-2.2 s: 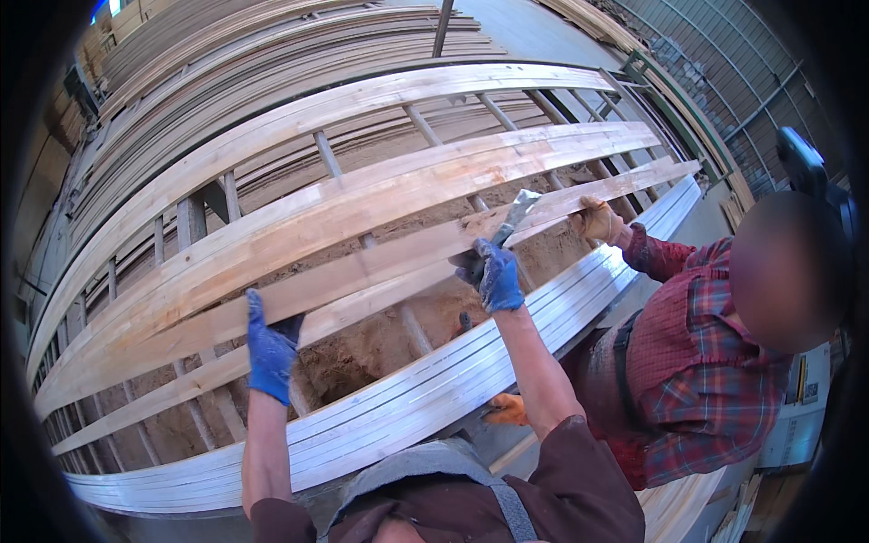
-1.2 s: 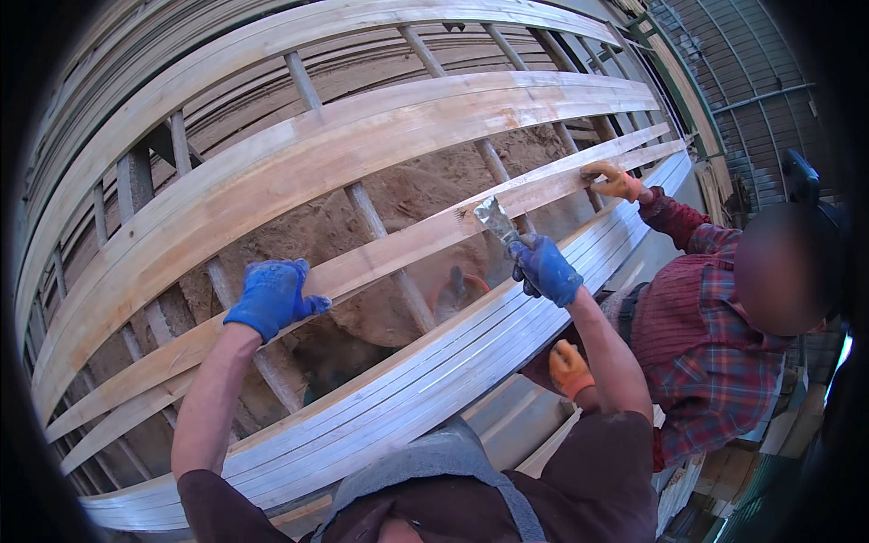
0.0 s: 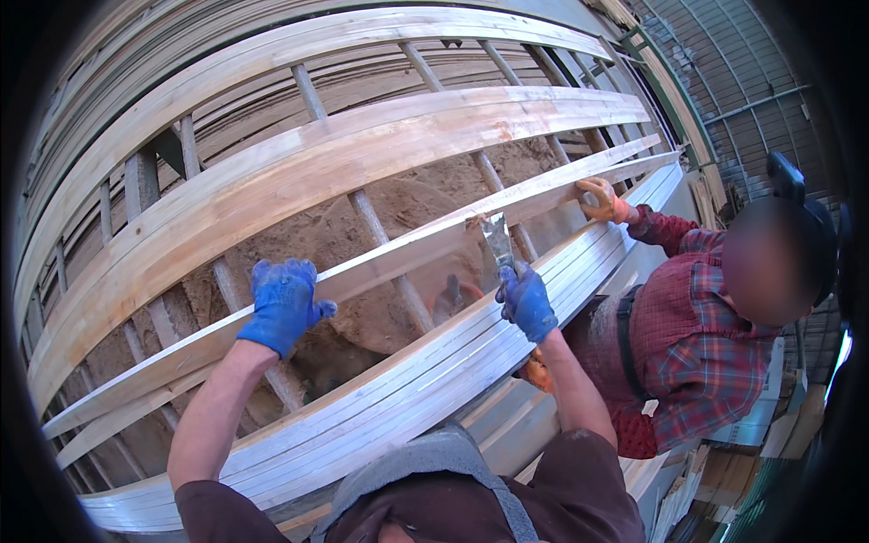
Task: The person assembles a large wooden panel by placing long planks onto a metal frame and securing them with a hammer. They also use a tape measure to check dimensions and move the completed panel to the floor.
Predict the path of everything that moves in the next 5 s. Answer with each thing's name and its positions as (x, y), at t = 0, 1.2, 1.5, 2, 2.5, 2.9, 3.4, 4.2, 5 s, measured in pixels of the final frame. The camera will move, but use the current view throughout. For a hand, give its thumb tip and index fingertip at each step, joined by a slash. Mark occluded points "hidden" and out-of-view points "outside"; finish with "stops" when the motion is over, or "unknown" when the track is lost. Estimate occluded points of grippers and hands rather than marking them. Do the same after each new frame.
metal putty knife with dark handle: (502, 254) (505, 240) (505, 247) (518, 235) (465, 221) (510, 225) (503, 227) (482, 247) (506, 242)
right hand: (504, 270)/(501, 282) (505, 255)/(511, 262) (502, 247)/(490, 262) (520, 247)/(527, 253) (477, 224)/(466, 236) (512, 241)/(519, 245) (503, 240)/(508, 250) (479, 252)/(481, 264) (490, 257)/(489, 268)

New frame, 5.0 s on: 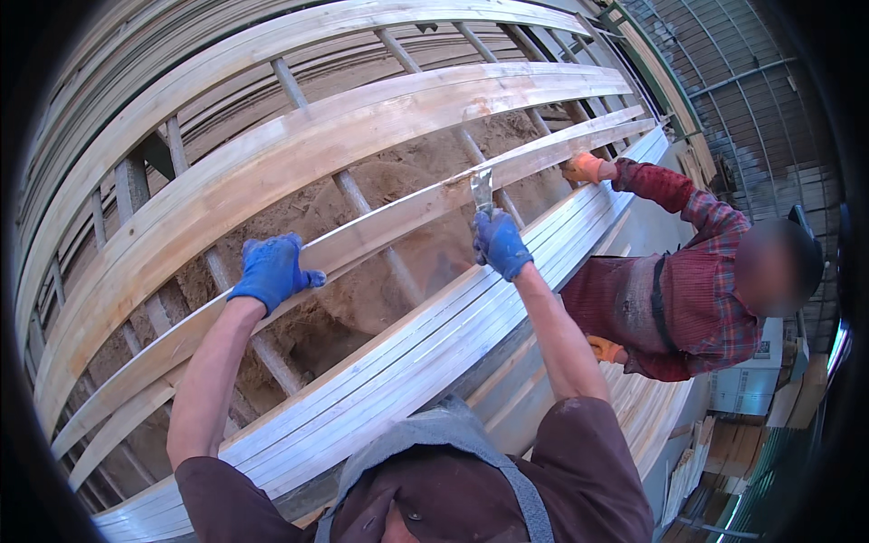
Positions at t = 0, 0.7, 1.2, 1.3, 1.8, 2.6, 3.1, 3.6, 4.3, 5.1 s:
metal putty knife with dark handle: (485, 206) (497, 203) (462, 214) (491, 200) (497, 203) (468, 213) (539, 208) (512, 224) (497, 190) (463, 199)
long wooden plank with a knot hole: (377, 228) (380, 229) (372, 229) (376, 229) (375, 229) (374, 229) (357, 194) (354, 201) (353, 208) (358, 207)
left hand: (323, 279)/(294, 254) (325, 281)/(297, 254) (316, 283)/(289, 257) (320, 282)/(290, 257) (321, 281)/(291, 255) (321, 279)/(293, 256) (291, 239)/(282, 230) (289, 254)/(288, 233) (279, 257)/(281, 233) (298, 264)/(290, 232)
right hand: (470, 222)/(471, 234) (484, 224)/(490, 226) (469, 232)/(471, 233) (487, 217)/(490, 219) (497, 219)/(501, 219) (468, 225)/(467, 238) (531, 222)/(519, 228) (512, 243)/(503, 250) (508, 215)/(503, 201) (463, 221)/(463, 215)

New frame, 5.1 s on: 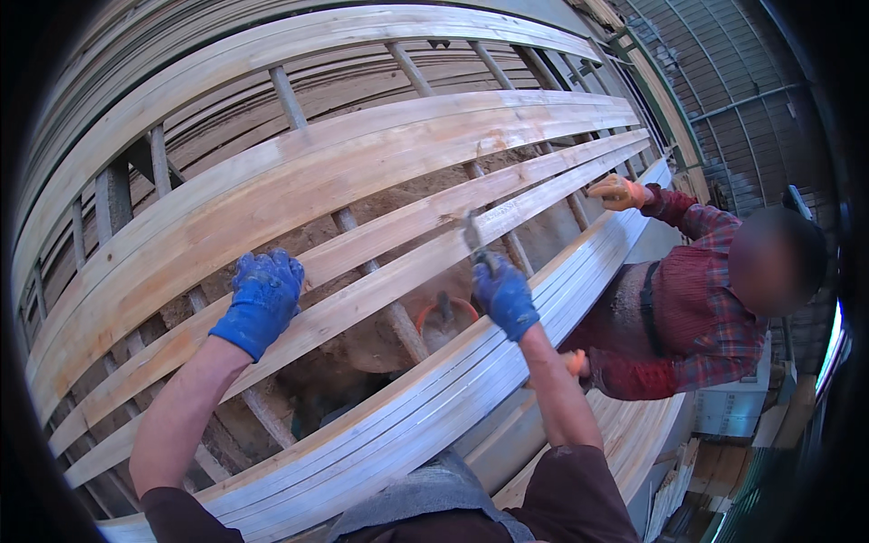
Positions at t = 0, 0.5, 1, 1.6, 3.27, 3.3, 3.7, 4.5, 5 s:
metal putty knife with dark handle: (478, 247) (490, 236) (433, 283) (590, 367) hidden hidden (443, 332) (451, 324) (457, 320)
long wooden plank with a knot hole: (360, 244) (358, 245) (363, 242) (377, 240) (450, 207) stops
left hand: (292, 309)/(284, 272) (283, 291)/(280, 276) (285, 290)/(275, 271) (265, 281)/(254, 285) (183, 210)/(184, 214) (182, 211)/(183, 215) (187, 214)/(189, 220) (159, 205)/(164, 214) (166, 210)/(172, 219)
right hand: (477, 272)/(476, 264) (485, 260)/(486, 262) (463, 292)/(459, 267) (604, 386)/(591, 391) (447, 342)/(440, 336) (444, 344)/(438, 338) (443, 343)/(436, 342) (462, 330)/(457, 327) (456, 333)/(453, 331)

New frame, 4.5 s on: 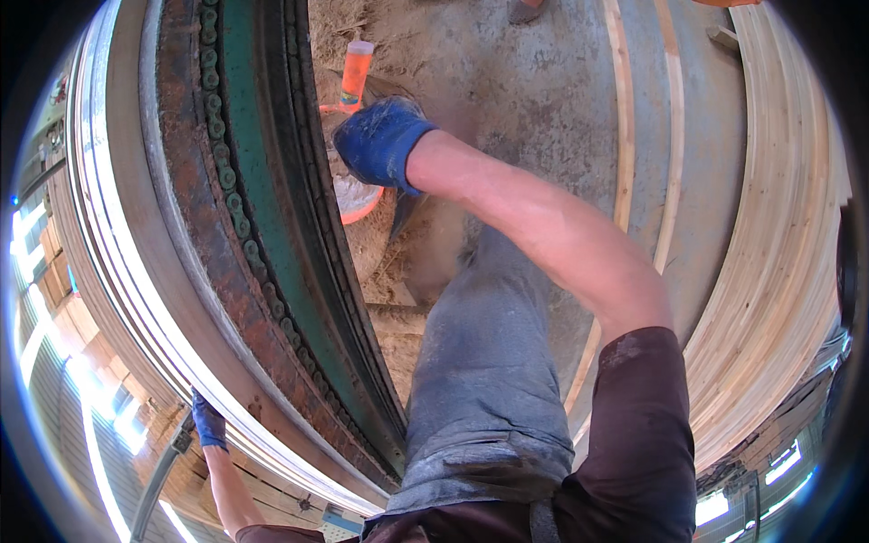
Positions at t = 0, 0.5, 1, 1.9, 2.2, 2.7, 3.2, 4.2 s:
metal putty knife with dark handle: (350, 155) (343, 146) (353, 154) (371, 168) (393, 171) (427, 282) (77, 359) (104, 278)
long wooden plank with a knot hole: (105, 288) (105, 288) (105, 288) (105, 288) (105, 288) (105, 288) (163, 343) (162, 346)
left hand: (195, 390)/(204, 383) (196, 389)/(205, 381) (196, 388)/(203, 379) (199, 383)/(207, 373) (198, 382)/(207, 371) (205, 354)/(216, 359) (213, 355)/(228, 363) (207, 367)/(225, 367)
right hand: (360, 148)/(359, 146) (369, 154)/(368, 154) (374, 171)/(370, 171) (372, 165)/(393, 175) (421, 169)/(417, 175) (553, 368)/(500, 319) (67, 402)/(89, 357) (100, 278)/(101, 271)

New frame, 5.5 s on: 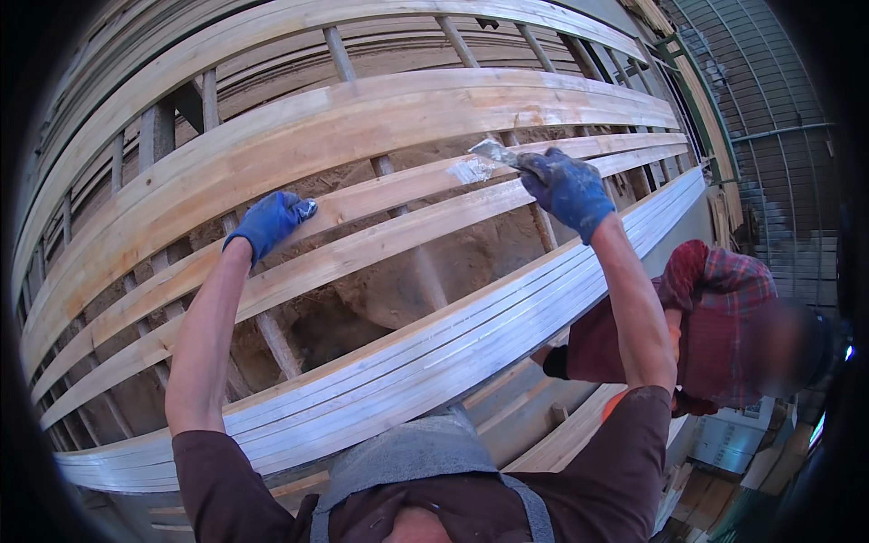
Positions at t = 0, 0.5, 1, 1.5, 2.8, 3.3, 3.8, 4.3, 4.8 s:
metal putty knife with dark handle: (508, 157) (537, 154) (495, 202) (510, 181) (556, 216) (544, 185) (519, 179) (498, 181) (507, 177)
long wooden plank with a knot hole: (390, 190) (395, 188) (393, 191) (385, 191) (399, 182) (408, 180) (403, 180) (388, 184) (394, 183)
left hand: (312, 205)/(297, 221) (311, 208)/(296, 225) (315, 205)/(296, 221) (313, 205)/(296, 221) (313, 196)/(308, 236) (285, 230)/(271, 219) (300, 249)/(289, 228) (297, 241)/(292, 219) (298, 238)/(290, 220)
right hand: (530, 182)/(522, 168) (559, 165)/(551, 159) (512, 226)/(509, 213) (530, 202)/(526, 192) (585, 231)/(575, 221) (575, 208)/(563, 201) (535, 203)/(534, 189) (514, 208)/(512, 194) (512, 203)/(512, 189)

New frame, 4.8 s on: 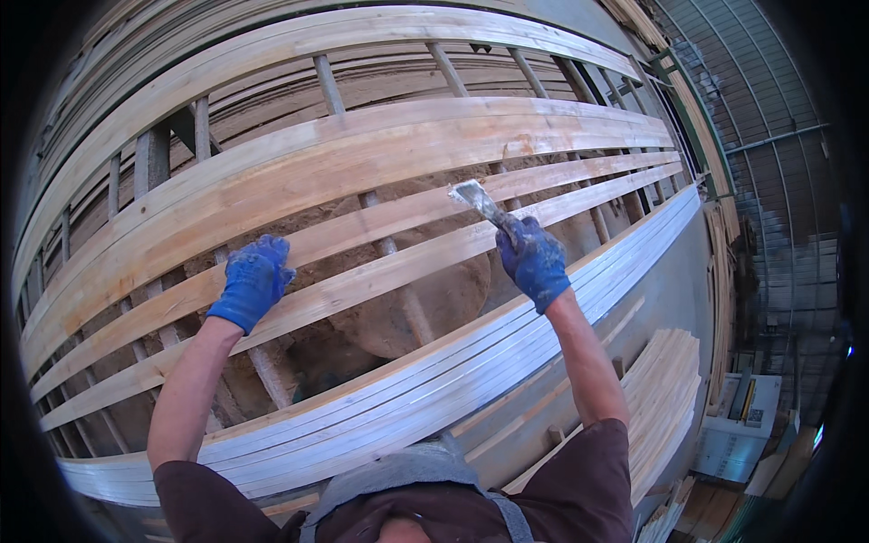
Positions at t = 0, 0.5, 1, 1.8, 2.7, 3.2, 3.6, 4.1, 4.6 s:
metal putty knife with dark handle: (494, 212) (503, 194) (505, 204) (490, 228) (564, 227) (376, 237) (387, 289) (344, 139) (110, 419)
long wooden plank with a knot hole: (379, 221) (377, 221) (380, 221) (378, 222) (366, 225) (345, 190) (216, 276) (216, 276) hidden
long pale wooden plank: (398, 269) (398, 269) (398, 269) (398, 269) (398, 269) (398, 269) (232, 366) (129, 293) hidden
left hand: (287, 272)/(279, 254) (283, 274)/(276, 251) (288, 270)/(282, 248) (289, 275)/(282, 248) (285, 273)/(277, 254) (264, 249)/(250, 246) (261, 357)/(244, 354) (210, 264)/(208, 250) unknown
right hand: (499, 239)/(499, 224) (527, 215)/(518, 202) (518, 225)/(519, 221) (498, 255)/(497, 240) (570, 255)/(572, 237) (410, 262)/(418, 253) (413, 289)/(420, 276) (362, 156)/(375, 150) (128, 441)/(132, 425)

